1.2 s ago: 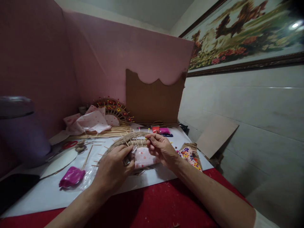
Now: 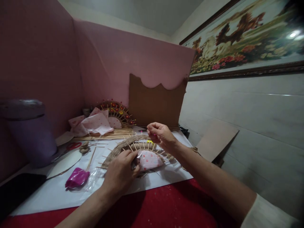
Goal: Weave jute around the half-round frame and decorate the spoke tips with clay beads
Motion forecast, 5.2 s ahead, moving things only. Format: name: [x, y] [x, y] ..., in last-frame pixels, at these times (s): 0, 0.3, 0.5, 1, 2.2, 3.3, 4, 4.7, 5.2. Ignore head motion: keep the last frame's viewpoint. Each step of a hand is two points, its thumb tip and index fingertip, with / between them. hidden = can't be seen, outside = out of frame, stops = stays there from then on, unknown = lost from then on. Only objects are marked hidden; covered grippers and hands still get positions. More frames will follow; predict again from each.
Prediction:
small dark red clay bead: [148, 129] hidden hidden hidden [135, 132] hidden hidden hidden hidden
right hand: [148, 126]/[149, 130] [136, 125]/[139, 125] [137, 128]/[136, 127] [136, 130]/[135, 130] [136, 131]/[133, 132] [142, 131]/[134, 132] [142, 131]/[135, 132] [143, 131]/[134, 132] [146, 123]/[144, 128]

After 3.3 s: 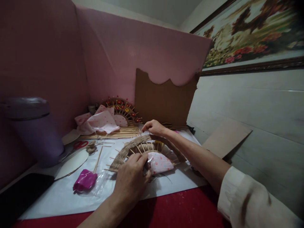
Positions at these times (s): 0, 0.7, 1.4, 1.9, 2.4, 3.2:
small clear plastic packet of dark clay: [147, 165] [148, 164] [147, 164] [143, 160] [143, 158] [145, 163]
left hand: [146, 167]/[150, 157] [146, 167]/[150, 157] [145, 167]/[151, 156] [145, 161]/[147, 151] [147, 160]/[147, 147] [150, 169]/[151, 164]
right hand: [149, 130]/[141, 132] [150, 131]/[142, 131] [151, 131]/[141, 131] [155, 123]/[153, 128] [156, 154]/[156, 159] [154, 166]/[148, 157]

